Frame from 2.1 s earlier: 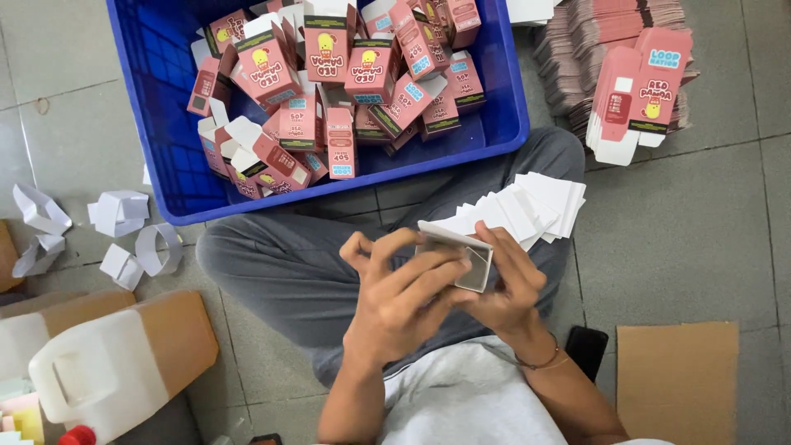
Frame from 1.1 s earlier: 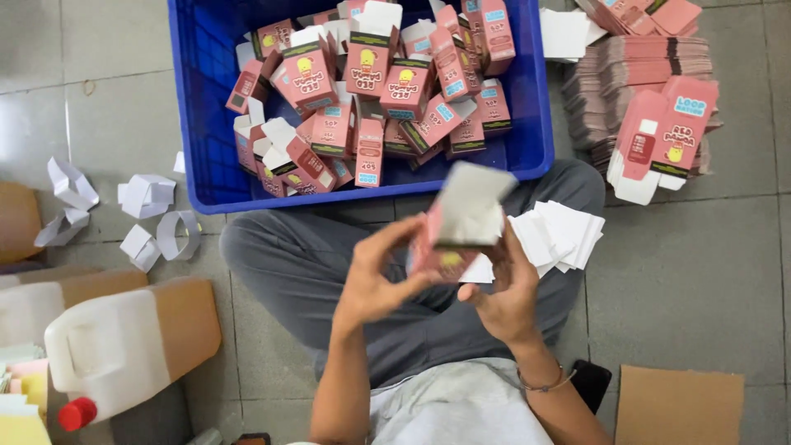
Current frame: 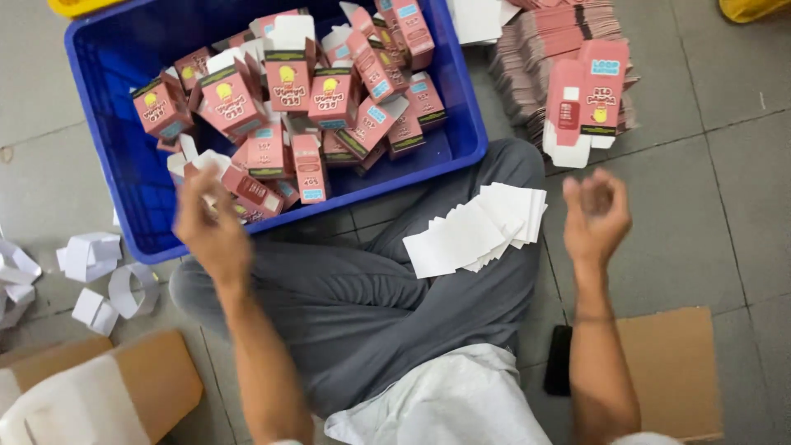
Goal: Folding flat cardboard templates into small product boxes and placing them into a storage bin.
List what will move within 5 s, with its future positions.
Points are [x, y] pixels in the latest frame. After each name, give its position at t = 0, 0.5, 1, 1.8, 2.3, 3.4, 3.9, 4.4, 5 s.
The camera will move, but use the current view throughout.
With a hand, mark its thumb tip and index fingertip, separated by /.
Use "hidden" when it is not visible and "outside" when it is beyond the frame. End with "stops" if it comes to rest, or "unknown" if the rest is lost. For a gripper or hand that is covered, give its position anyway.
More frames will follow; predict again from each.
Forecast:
pink Red Panda carton: [588, 99] [588, 105] [522, 162] [454, 225] [444, 262] [435, 281] [434, 289] stops
left hand: [220, 184]/[221, 164] [376, 252]/[376, 239] [465, 280]/[447, 216] [441, 298]/[393, 236] [412, 304]/[374, 225] [384, 283]/[414, 270] [406, 282]/[417, 264] [416, 283]/[414, 268] [424, 291]/[429, 275]
right hand: [567, 183]/[595, 176] [557, 120]/[625, 89] [467, 201]/[564, 152] [414, 265]/[505, 210] [426, 316]/[493, 246] [441, 304]/[452, 259] [444, 304]/[457, 246] [444, 306]/[465, 256] [435, 300]/[444, 263]

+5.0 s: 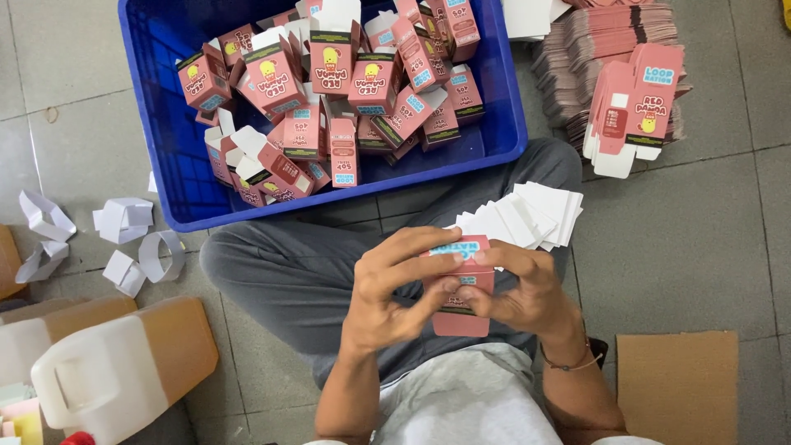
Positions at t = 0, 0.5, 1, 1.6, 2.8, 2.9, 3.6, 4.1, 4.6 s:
pink Red Panda carton: [461, 282] [450, 275] [449, 273] [476, 277] [533, 238] [532, 246] stops
left hand: [454, 280]/[461, 264] [451, 262]/[460, 251] [443, 265]/[450, 251] [443, 265]/[467, 250] [442, 255]/[439, 230] [443, 251]/[440, 231] [424, 239]/[429, 234] [422, 237]/[426, 234] [441, 250]/[441, 223]
right hand: [460, 290]/[474, 254] [461, 273]/[474, 247] [464, 273]/[479, 252] [499, 234]/[506, 199] [537, 253]/[552, 230] [533, 257]/[553, 239] [543, 261]/[599, 230] [559, 249]/[604, 225] [481, 250]/[483, 241]

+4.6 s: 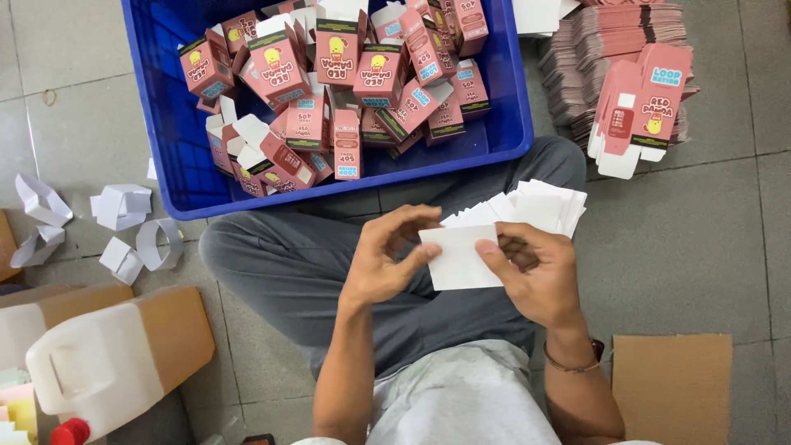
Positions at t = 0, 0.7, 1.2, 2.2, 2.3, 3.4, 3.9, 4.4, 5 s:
pink Red Panda carton: [534, 241] [534, 241] [534, 241] [534, 241] [534, 241] [534, 241] [537, 252] [536, 257] [499, 275]
white paper insert card: [461, 257] [461, 278] [468, 282] [469, 247] [464, 246] [464, 254] [441, 243] [456, 244] [460, 278]
left hand: [443, 244]/[443, 216] [437, 258]/[445, 258] [442, 273]/[453, 267] [445, 311]/[430, 223] [451, 288]/[445, 241] [449, 266]/[422, 222] [438, 268]/[424, 218] [449, 272]/[424, 218] [466, 334]/[454, 249]
right hand: [483, 245]/[485, 236] [494, 263]/[488, 254] [492, 267]/[491, 253] [502, 255]/[517, 212] [496, 260]/[516, 209] [489, 265]/[541, 246] [517, 272]/[572, 235] [518, 284]/[561, 234] [474, 289]/[503, 251]

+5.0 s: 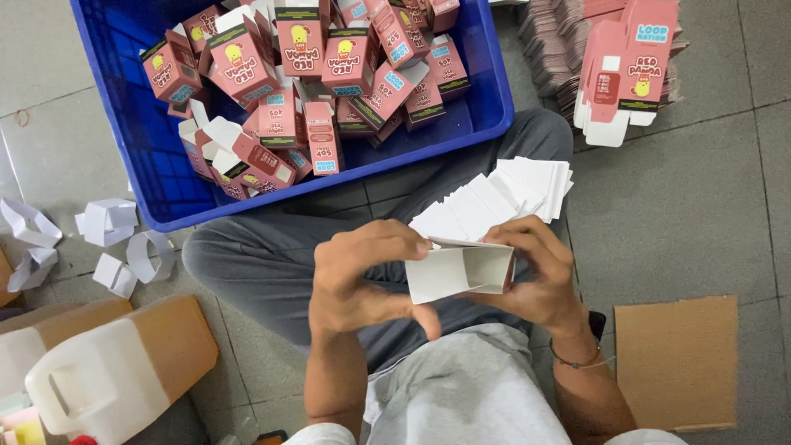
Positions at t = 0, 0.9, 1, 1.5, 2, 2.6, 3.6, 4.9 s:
pink Red Panda carton: [480, 268] [481, 263] [481, 265] [497, 261] [432, 206] [394, 117] [429, 135] [429, 135]
pink Red Panda carton: [627, 69] [627, 69] [627, 69] [627, 69] [627, 69] [627, 69] [659, 63] [509, 186]
left hand: [446, 331]/[429, 245] [494, 312]/[484, 298] [491, 310]/[482, 297] [469, 357]/[450, 345] [421, 259]/[395, 193] [364, 128]/[358, 111] [460, 208]/[459, 188] [473, 212]/[466, 206]
right hand: [461, 280]/[489, 240] [470, 269]/[493, 249] [471, 265]/[494, 247] [461, 263]/[507, 235] [445, 294]/[478, 191] [549, 202]/[579, 188] [606, 93]/[709, 44] [445, 204]/[548, 155]

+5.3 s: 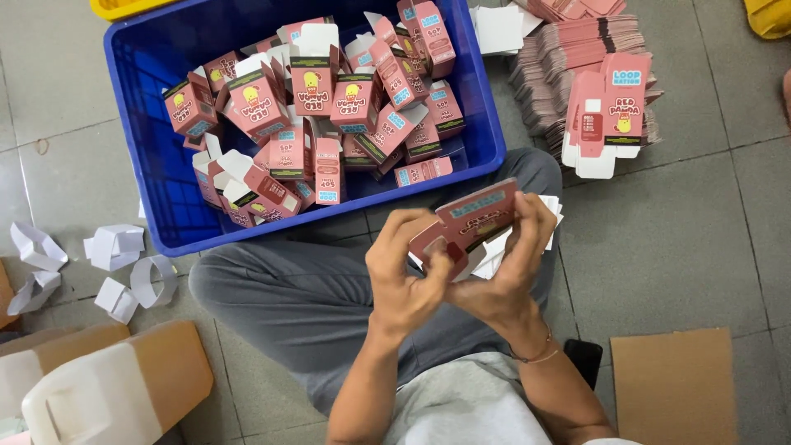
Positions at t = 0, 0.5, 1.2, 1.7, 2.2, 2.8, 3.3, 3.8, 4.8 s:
pink Red Panda carton: [467, 230] [456, 231] [460, 276] [440, 240] [440, 253] [435, 258] [449, 274] [439, 282] [451, 281]
left hand: [440, 239]/[445, 223] [433, 248]/[423, 201] [453, 326]/[431, 218] [439, 273]/[399, 204] [436, 277]/[433, 238] [422, 268]/[387, 220] [433, 317]/[446, 257] [435, 273]/[439, 257] [455, 285]/[457, 244]
right hand: [429, 250]/[515, 190] [424, 245]/[512, 194] [439, 325]/[465, 233] [465, 269]/[527, 213] [455, 281]/[470, 244] [451, 286]/[466, 263] [468, 286]/[503, 236] [446, 294]/[463, 248] [465, 281]/[479, 254]

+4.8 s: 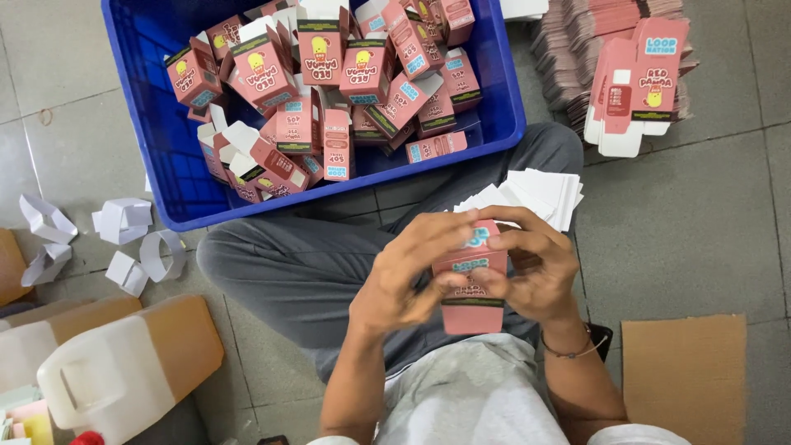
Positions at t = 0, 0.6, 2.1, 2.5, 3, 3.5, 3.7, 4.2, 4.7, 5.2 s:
pink Red Panda carton: [470, 274] [454, 284] [514, 259] [508, 247] stops
white paper insert card: hidden hidden [445, 238] [441, 232] [443, 232] [470, 265] [456, 282] [453, 290] [468, 287] [458, 264]
left hand: [468, 275]/[472, 231] [460, 277]/[453, 263] [440, 236]/[430, 222] [419, 226]/[417, 218] [434, 223]/[424, 219] [450, 258]/[452, 254] [451, 275]/[450, 247] [438, 269]/[444, 264] [444, 293]/[457, 271] [437, 250]/[448, 249]
right hand: [477, 269]/[492, 241] [474, 275]/[486, 250] [521, 275]/[546, 253] [544, 260]/[587, 248] [505, 248]/[532, 236] [468, 268]/[467, 243] [470, 280]/[466, 265] [470, 271]/[471, 267] [485, 269]/[485, 262] [479, 273]/[478, 246]

